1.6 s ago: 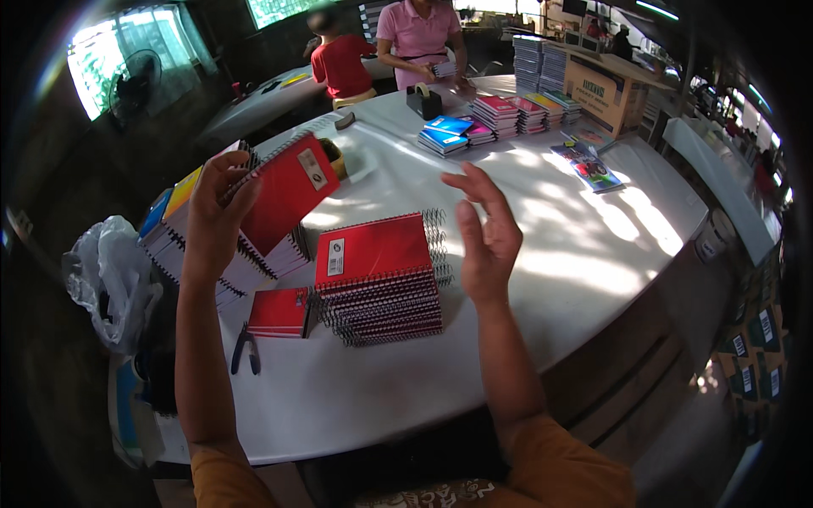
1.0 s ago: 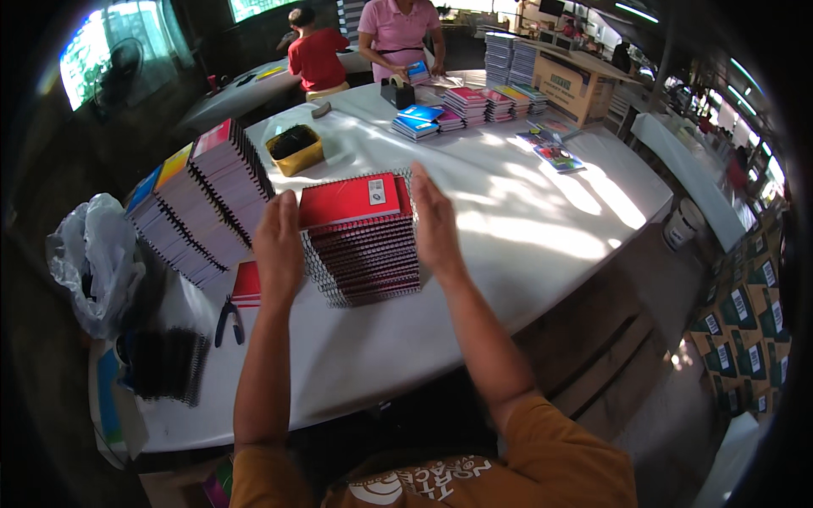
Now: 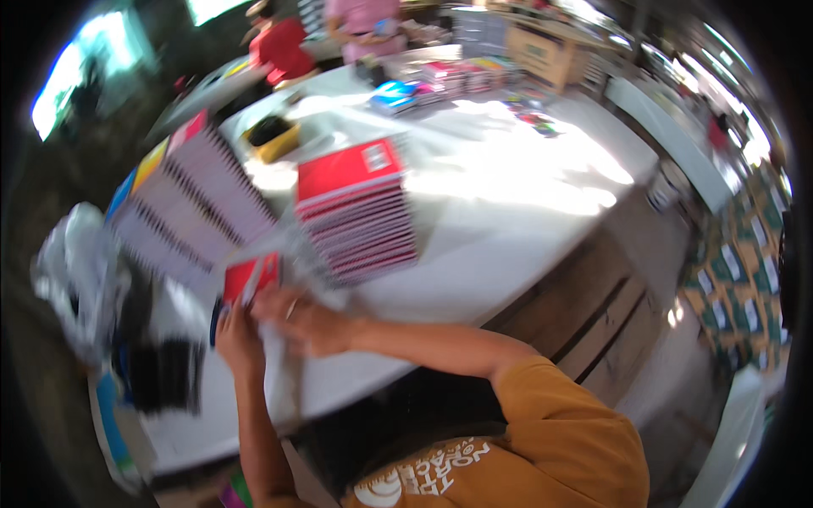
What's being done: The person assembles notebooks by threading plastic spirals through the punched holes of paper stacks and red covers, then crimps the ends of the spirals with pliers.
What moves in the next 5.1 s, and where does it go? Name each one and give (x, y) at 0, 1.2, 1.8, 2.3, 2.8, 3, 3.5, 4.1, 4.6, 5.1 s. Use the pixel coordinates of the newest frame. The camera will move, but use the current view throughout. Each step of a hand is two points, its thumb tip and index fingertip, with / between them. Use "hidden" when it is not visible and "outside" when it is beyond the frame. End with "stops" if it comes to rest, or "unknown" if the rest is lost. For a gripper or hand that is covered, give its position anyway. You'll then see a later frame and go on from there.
red notebook: (257, 287) (255, 351) (271, 362) (286, 347) (289, 340) (288, 344) (280, 361) (269, 379) stops
black plastic spiral: hidden hidden hidden (177, 361) (239, 356) (235, 364) (238, 370) hidden hidden (253, 377)
left hand: (243, 314)/(239, 299) (257, 364)/(254, 354) (190, 353)/(181, 359) (174, 354)/(171, 354) (239, 356)/(246, 368) (239, 363)/(235, 363) (242, 383)/(230, 375) (263, 407)/(217, 402) (277, 397)/(220, 383) (251, 376)/(173, 365)
right hand: (288, 346)/(254, 314) (279, 353)/(266, 338) (284, 359)/(263, 351) (293, 345)/(277, 337) (296, 340)/(279, 332) (296, 344)/(278, 337) (288, 365)/(270, 360) (284, 384)/(263, 377) (288, 392)/(266, 385) (290, 386)/(265, 375)

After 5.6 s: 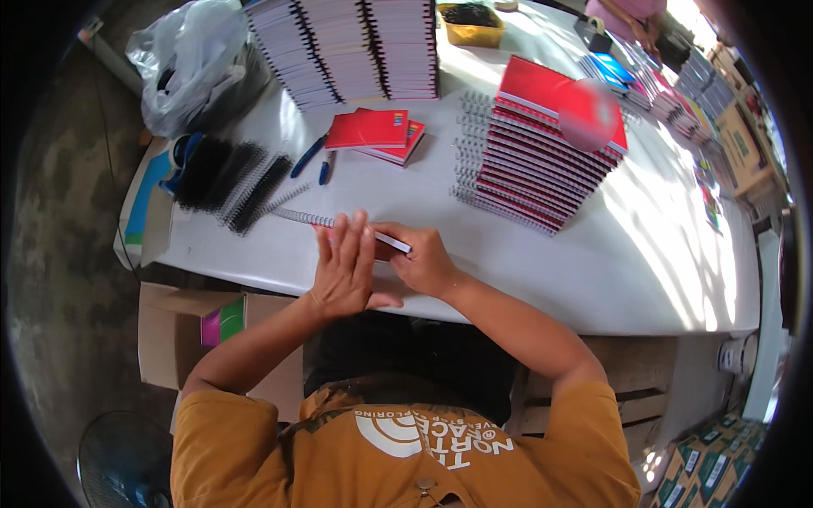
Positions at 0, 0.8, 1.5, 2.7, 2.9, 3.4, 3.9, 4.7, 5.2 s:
red notebook: (385, 244) (365, 272) (386, 234) (400, 268) (428, 264) (448, 254) (444, 253) (446, 255) (457, 281)
black plastic spiral: (318, 221) (293, 262) (334, 204) (439, 215) (436, 222) (458, 220) (459, 224) (449, 216) (461, 240)
left hand: (392, 280)/(338, 199) (377, 157)/(369, 137) (406, 283)/(365, 200) (347, 266)/(358, 225) (424, 210)/(427, 211) (437, 211)/(445, 209) (437, 219)/(447, 215) (431, 204)/(444, 205) (436, 222)/(447, 219)
right hand: (383, 253)/(366, 228) (376, 276)/(360, 264) (383, 242)/(375, 216) (372, 314)/(374, 228) (444, 235)/(447, 221) (459, 226)/(462, 222) (434, 244)/(450, 242) (448, 215)/(459, 214) (437, 246)/(460, 242)

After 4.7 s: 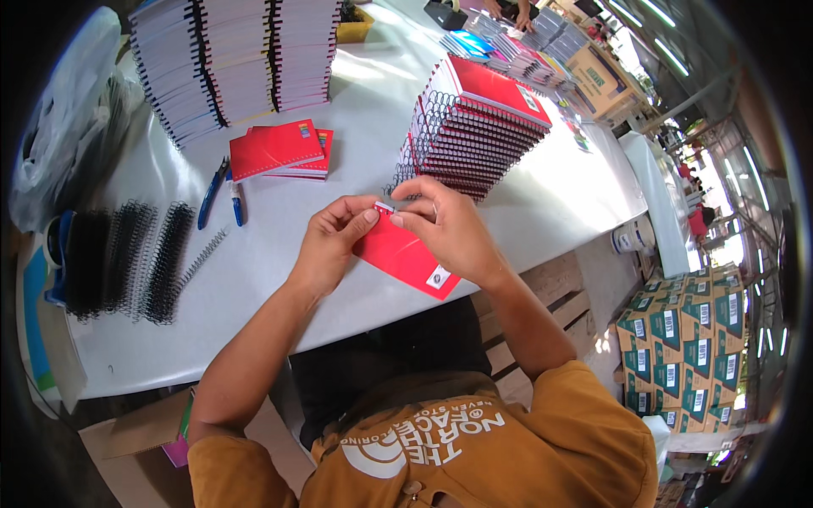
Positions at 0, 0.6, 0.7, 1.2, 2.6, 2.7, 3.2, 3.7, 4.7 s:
red notebook: (406, 254) (425, 273) (406, 253) (411, 259) (501, 90) stops
red notebook: (276, 149) (276, 149) (276, 149) (276, 149) (276, 149) (272, 143) (362, 231) (368, 240) (366, 245)
black plastic spiral: (400, 216) (416, 235) (410, 219) (408, 222) (501, 108) stops
black plastic spiral: (199, 260) (199, 260) (199, 260) (199, 260) (199, 260) (199, 260) (199, 260) (186, 248) (306, 239)
left hand: (374, 211)/(383, 208) (389, 226)/(395, 220) (384, 222)/(391, 216) (386, 227)/(393, 218) (314, 92)/(304, 85) (274, 155)/(274, 132) (309, 251)/(305, 207) (189, 240)/(178, 232) (312, 238)/(304, 213)
right hand: (400, 216)/(405, 211) (393, 250)/(406, 237) (399, 220)/(408, 218) (404, 230)/(406, 225) (561, 156)/(584, 135) (518, 189)/(540, 158) (387, 238)/(379, 223) (381, 243)/(368, 223) (379, 247)/(362, 227)

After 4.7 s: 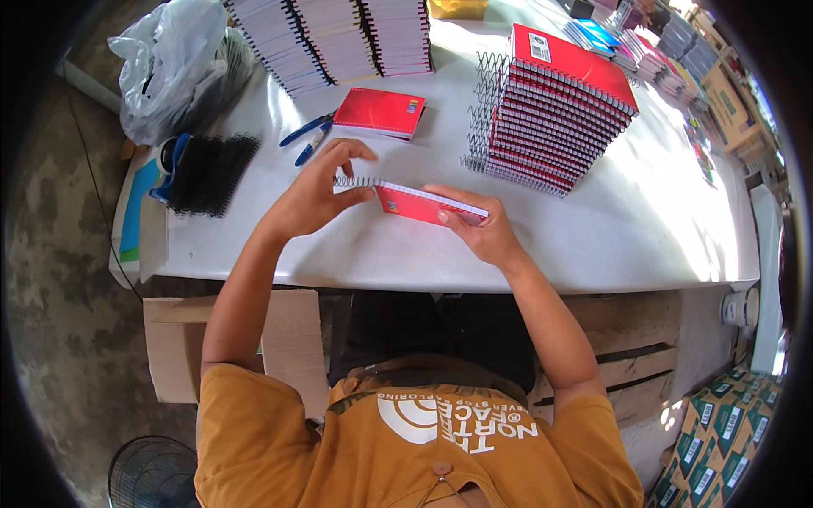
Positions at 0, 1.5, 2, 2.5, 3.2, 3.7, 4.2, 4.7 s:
red notebook: (427, 206) (415, 256) (414, 254) (414, 246) (413, 241) (640, 23) (579, 61) (574, 57)
black plastic spiral: (353, 183) (320, 229) (351, 221) (354, 228) (350, 238) (699, 27) (589, 43) (583, 43)
left hand: (373, 186)/(372, 164) (425, 279)/(349, 190) (426, 316)/(408, 240) (436, 251)/(443, 229) (431, 253)/(436, 223) (633, 21)/outside (550, 23)/(518, 12) (461, 20)/(440, 12)
right hand: (440, 212)/(428, 189) (414, 263)/(403, 233) (411, 263)/(401, 234) (417, 248)/(405, 233) (412, 243)/(407, 230) (705, 82)/(682, 53) (634, 81)/(618, 75) (642, 97)/(648, 95)

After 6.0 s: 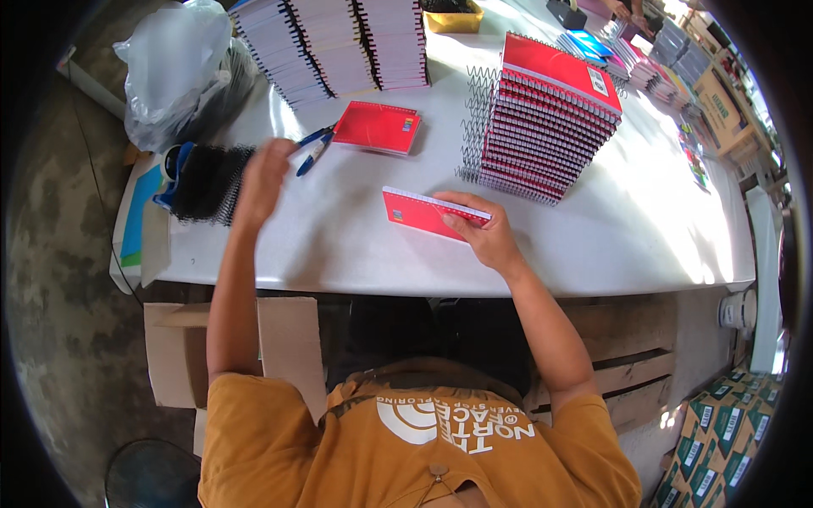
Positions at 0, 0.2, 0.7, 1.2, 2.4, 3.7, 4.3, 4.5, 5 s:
red notebook: (432, 213) (427, 214) (427, 219) (415, 238) (408, 271) (409, 252) (393, 261) (407, 257) (410, 255)
black plastic spiral: (260, 171) (368, 202) (368, 190) (366, 212) (337, 224) (351, 236) (348, 239) (342, 239) (353, 236)
left hand: (290, 153)/(294, 163) (365, 195)/(359, 214) (371, 196)/(361, 191) (401, 255)/(365, 191) (413, 338)/(392, 251) (423, 251)/(423, 229) (417, 288)/(413, 237) (404, 264)/(415, 232) (423, 260)/(433, 240)
right hand: (444, 218)/(435, 199) (440, 219)/(433, 199) (439, 224)/(430, 204) (433, 240)/(425, 220) (401, 278)/(394, 244) (393, 258)/(390, 244) stops

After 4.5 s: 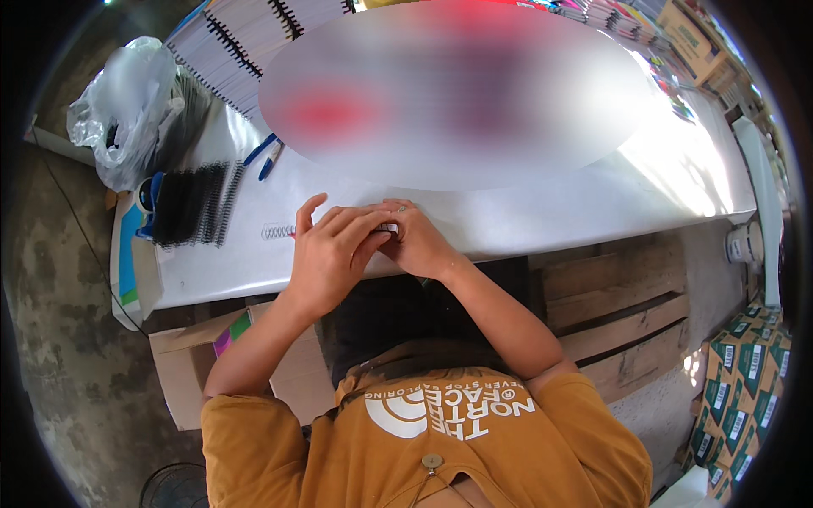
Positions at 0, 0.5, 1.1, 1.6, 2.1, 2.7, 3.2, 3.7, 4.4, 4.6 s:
red notebook: (375, 236) (376, 234) (471, 48) (486, 12) stops
red notebook: (323, 117) (323, 117) (323, 117) (323, 117) (323, 115) (325, 166) (358, 220) (357, 234) (366, 217) (369, 215)
black plastic spiral: (305, 231) (312, 225) (476, 40) (487, 31) stops
black plastic spiral: hidden hidden hidden hidden hidden hidden hidden hidden (219, 188) (288, 190)
left hand: (373, 244)/(376, 210) (388, 236)/(394, 214) (386, 57)/(378, 21) outside/(408, 21) (336, 138)/(342, 109) (322, 197)/(331, 156) (342, 236)/(334, 199) (330, 245)/(339, 228) (214, 177)/(210, 175) (284, 205)/(289, 203)
right hand: (367, 244)/(358, 228) (363, 244)/(359, 228) (522, 65)/(531, 36) (550, 23)/(548, 11) (500, 148)/(519, 106) (426, 161)/(400, 162) (384, 218)/(373, 203) (393, 232)/(383, 173) (393, 222)/(378, 203) (396, 221)/(381, 200)

